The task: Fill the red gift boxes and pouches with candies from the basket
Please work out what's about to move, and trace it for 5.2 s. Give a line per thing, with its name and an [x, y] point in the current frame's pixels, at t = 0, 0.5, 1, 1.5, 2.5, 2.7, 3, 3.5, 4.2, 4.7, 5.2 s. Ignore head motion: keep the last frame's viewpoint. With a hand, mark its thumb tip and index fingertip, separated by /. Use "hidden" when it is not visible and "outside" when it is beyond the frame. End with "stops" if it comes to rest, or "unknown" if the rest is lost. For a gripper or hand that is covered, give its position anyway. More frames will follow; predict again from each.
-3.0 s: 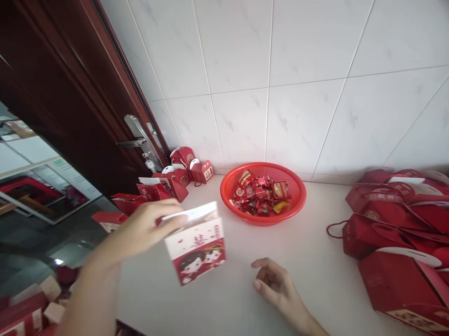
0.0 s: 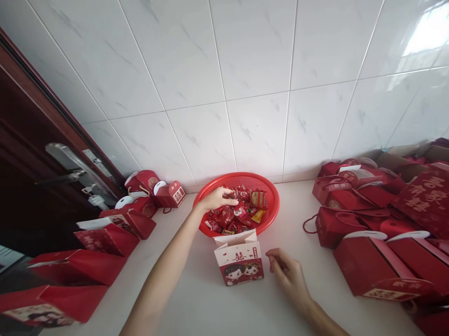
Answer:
bunch of red wrapped candies: hidden [237, 196] [237, 198] [249, 193] [256, 195] [257, 195] [260, 195] [261, 194] [261, 194] [259, 194] [258, 190]
right hand: [269, 253]/[265, 259] [267, 210]/[265, 209] [238, 197]/[241, 201] [250, 189]/[253, 195] [256, 189]/[258, 195] [258, 190]/[261, 195] [260, 187]/[263, 194] [263, 186]/[265, 194] [251, 189]/[257, 194] [251, 187]/[254, 190] [255, 186]/[258, 186]

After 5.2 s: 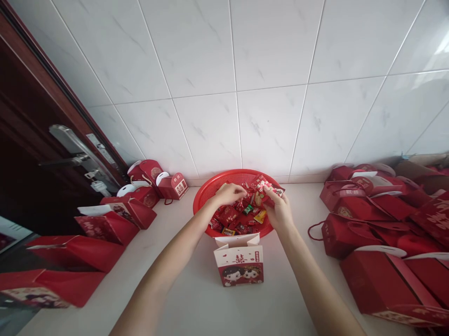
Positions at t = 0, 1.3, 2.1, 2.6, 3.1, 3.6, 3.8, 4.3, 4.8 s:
left hand: [247, 194]/[246, 199] [250, 206]/[251, 208] [233, 224]/[230, 226] [229, 231]/[237, 226] [229, 234]/[237, 229] [245, 204]/[249, 200] [242, 202]/[248, 195] [238, 199]/[243, 190] [224, 215]/[229, 213]

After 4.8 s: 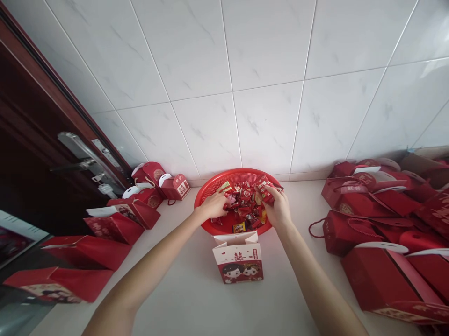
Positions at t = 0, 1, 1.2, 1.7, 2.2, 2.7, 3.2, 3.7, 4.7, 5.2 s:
left hand: [225, 215]/[229, 212] [229, 227]/[228, 225] [242, 216]/[245, 217] [246, 217]/[245, 217] [250, 195]/[251, 198] [247, 183]/[252, 183] [248, 182]/[252, 175] [242, 218]/[238, 219] [241, 209]/[245, 212] [255, 211]/[262, 199]
right hand: [264, 186]/[269, 187] [264, 185]/[269, 187] [264, 185]/[268, 186] [265, 185]/[268, 186] [265, 185]/[266, 184] [264, 184]/[265, 183] [263, 183]/[265, 182] [267, 183]/[269, 182] [271, 183]/[272, 183] [275, 182]/[276, 181]

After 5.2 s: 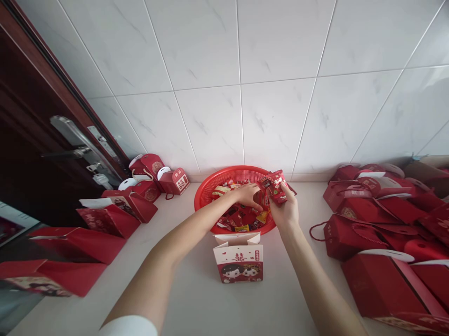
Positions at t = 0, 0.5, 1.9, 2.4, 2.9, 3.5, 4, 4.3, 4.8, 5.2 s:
bunch of red wrapped candies: [274, 187] [275, 187] [274, 186] [274, 186] [278, 184] [285, 182] [284, 184] [290, 188] [278, 245] [281, 264]
small orange-red wrapped candy: hidden hidden hidden hidden hidden hidden [259, 186] [246, 219] [245, 243] [241, 229]
left hand: [256, 210]/[263, 198] [243, 211]/[242, 203] unknown
right hand: [279, 181]/[280, 181] [279, 182]/[280, 181] [278, 182]/[280, 182] [277, 181]/[279, 181] [284, 179]/[288, 181] [290, 177]/[292, 178] [287, 176]/[288, 176] [290, 179]/[287, 178] [276, 245]/[268, 237] [276, 280]/[262, 268]

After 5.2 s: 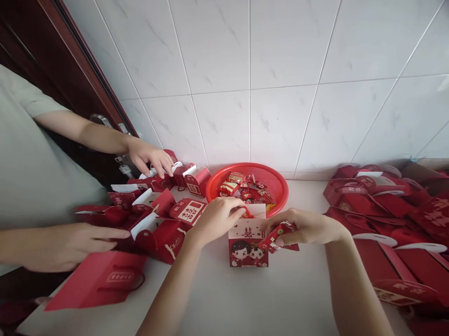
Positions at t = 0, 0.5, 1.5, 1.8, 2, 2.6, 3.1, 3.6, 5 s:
red and white cartoon couple gift box: [248, 240] [254, 246] [257, 242] [257, 242] [258, 243] [257, 245] [257, 244] [257, 244] [255, 230]
bunch of red wrapped candies: [279, 237] [272, 199] [260, 208] [260, 220] [261, 209] [263, 222] [280, 202] [267, 214] hidden
left hand: [244, 208]/[248, 214] [249, 218]/[252, 215] [253, 252]/[251, 257] unknown
right hand: [274, 247]/[264, 241] [270, 197]/[265, 197] [256, 208]/[252, 205] [255, 224]/[248, 221] [257, 212]/[255, 208] [260, 227]/[253, 226] [273, 198]/[274, 198] [259, 216]/[247, 215] [265, 200]/[268, 208]

